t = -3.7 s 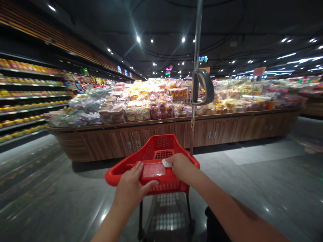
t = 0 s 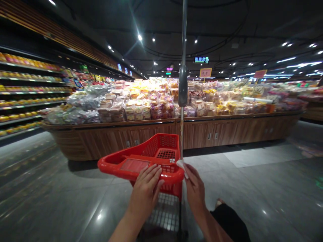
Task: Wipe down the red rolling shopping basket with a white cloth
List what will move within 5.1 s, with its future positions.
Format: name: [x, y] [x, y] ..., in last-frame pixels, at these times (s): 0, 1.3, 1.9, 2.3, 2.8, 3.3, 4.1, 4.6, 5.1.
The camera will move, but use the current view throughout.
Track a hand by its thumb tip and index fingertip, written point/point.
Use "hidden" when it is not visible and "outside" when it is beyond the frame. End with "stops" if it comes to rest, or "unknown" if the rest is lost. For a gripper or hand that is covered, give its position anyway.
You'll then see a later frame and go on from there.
red rolling shopping basket: [157, 161] [153, 164] [152, 168] [152, 165] [153, 167] [153, 170] [152, 179] [153, 183] [157, 184]
white cloth: [182, 167] [171, 173] [160, 185] [165, 181] [167, 176] [161, 176] [158, 188] [150, 193] [123, 183]
left hand: [160, 181]/[164, 169] [150, 188]/[148, 177] [138, 196]/[139, 182] [132, 194]/[133, 180] [157, 189]/[153, 183] [143, 195]/[144, 191] [122, 216]/[126, 208] [106, 226]/[113, 214] [117, 217]/[116, 205]
right hand: [189, 177]/[183, 165] [178, 178]/[167, 172] [170, 195]/[158, 188] [172, 187]/[162, 181] [167, 174]/[159, 169] [164, 180]/[155, 175] [159, 197]/[151, 189] [157, 197]/[143, 193] [136, 182]/[122, 188]

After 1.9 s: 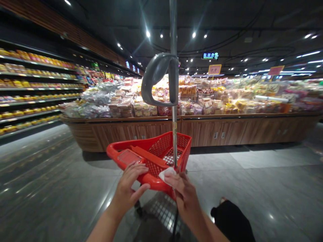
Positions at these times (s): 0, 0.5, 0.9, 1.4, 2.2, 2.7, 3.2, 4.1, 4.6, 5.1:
red rolling shopping basket: [160, 160] [160, 158] [161, 159] [161, 162] [160, 169] [161, 173] stops
white cloth: [168, 175] [172, 172] [173, 169] [168, 169] [165, 178] [158, 183] [134, 172] [129, 172] [129, 167] [130, 167]
left hand: [148, 184]/[148, 172] [142, 181]/[143, 169] [165, 179]/[161, 173] [152, 183]/[153, 180] [134, 198]/[138, 192] [121, 206]/[126, 196] [130, 200]/[128, 190] [128, 196]/[124, 194] stops
right hand: [177, 185]/[167, 177] [179, 179]/[169, 172] [173, 167]/[166, 162] [171, 172]/[162, 167] [166, 186]/[159, 179] [164, 186]/[152, 182] [145, 171]/[133, 176] [139, 174]/[131, 181] [131, 173]/[134, 171] [135, 168]/[128, 167]

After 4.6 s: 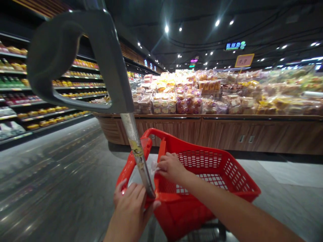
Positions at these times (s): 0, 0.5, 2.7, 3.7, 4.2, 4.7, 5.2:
red rolling shopping basket: [192, 182] [191, 181] [195, 178] [199, 188] [198, 188] [200, 189] [205, 193]
white cloth: [153, 166] [154, 165] [165, 139] [159, 166] [156, 174] [163, 182] [178, 233]
left hand: [156, 201]/[149, 198] [157, 201]/[149, 197] [156, 201]/[146, 195] [152, 193]/[149, 191] [148, 183]/[147, 181] [149, 183]/[147, 182] [178, 241]/[177, 213]
right hand: [156, 172]/[158, 170] [159, 168]/[152, 165] [167, 142]/[163, 144] [163, 171]/[157, 173] [161, 179]/[152, 180] [168, 194]/[154, 187] [187, 233]/[180, 221]

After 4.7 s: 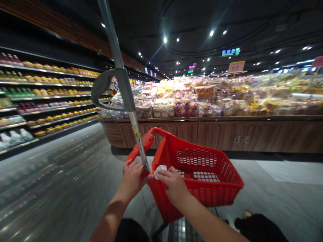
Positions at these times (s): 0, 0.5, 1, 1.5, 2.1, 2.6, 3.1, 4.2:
white cloth: [160, 171] [171, 207] [176, 218] [182, 229] [186, 224] [203, 222] [198, 220] [191, 191]
left hand: [149, 173]/[148, 172] [171, 214]/[170, 192] unknown
right hand: [164, 181]/[153, 175] [179, 208]/[173, 198] [184, 176]/[185, 179] [180, 174]/[181, 178] [196, 212]/[197, 215] [199, 196]/[197, 196] [214, 225]/[206, 200] [198, 201]/[194, 198]

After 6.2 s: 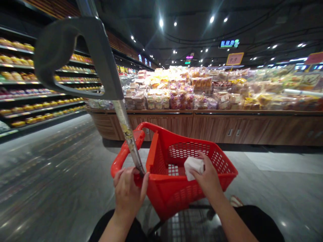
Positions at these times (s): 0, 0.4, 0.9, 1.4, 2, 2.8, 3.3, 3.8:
red rolling shopping basket: [179, 170] [179, 170] [179, 170] [177, 168] [176, 164] [173, 162] [174, 162] [171, 162]
white cloth: [193, 167] [174, 174] [171, 175] [168, 172] [165, 168] [189, 172] [190, 170] [198, 171]
left hand: [147, 174]/[141, 172] [147, 173]/[142, 172] [146, 172]/[141, 171] [145, 168]/[139, 166] [141, 164]/[138, 166] [140, 165]/[137, 165] [173, 174]/[173, 165] [168, 171]/[168, 166]
right hand: [194, 168]/[198, 150] [176, 179]/[171, 167] [177, 189]/[165, 172] [175, 188]/[164, 171] [170, 182]/[160, 164] [197, 180]/[187, 166] [197, 184]/[189, 167] [205, 181]/[196, 169]

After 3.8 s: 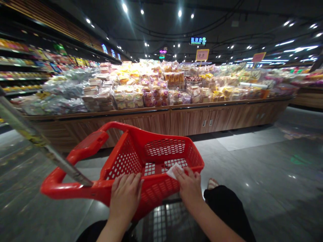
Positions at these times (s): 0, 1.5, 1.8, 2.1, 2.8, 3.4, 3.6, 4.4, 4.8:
red rolling shopping basket: [144, 169] [139, 169] [136, 169] [137, 170] [139, 170] [138, 169] [140, 169] [131, 167] [129, 167]
white cloth: [175, 171] [184, 174] [185, 177] [178, 178] [158, 177] [193, 171] [181, 173] [179, 185] [178, 178]
left hand: [141, 181]/[141, 175] [126, 178]/[123, 176] [119, 178]/[116, 176] [123, 178]/[120, 177] [129, 180]/[126, 177] [129, 180]/[126, 178] [128, 180]/[126, 176] [170, 188]/[168, 185] [167, 192]/[163, 192]
right hand: [182, 180]/[173, 169] [193, 187]/[181, 173] [196, 184]/[185, 172] [182, 186]/[174, 173] [160, 187]/[155, 174] [196, 176]/[190, 172] [186, 180]/[178, 174] [186, 192]/[177, 187] [186, 184]/[176, 181]

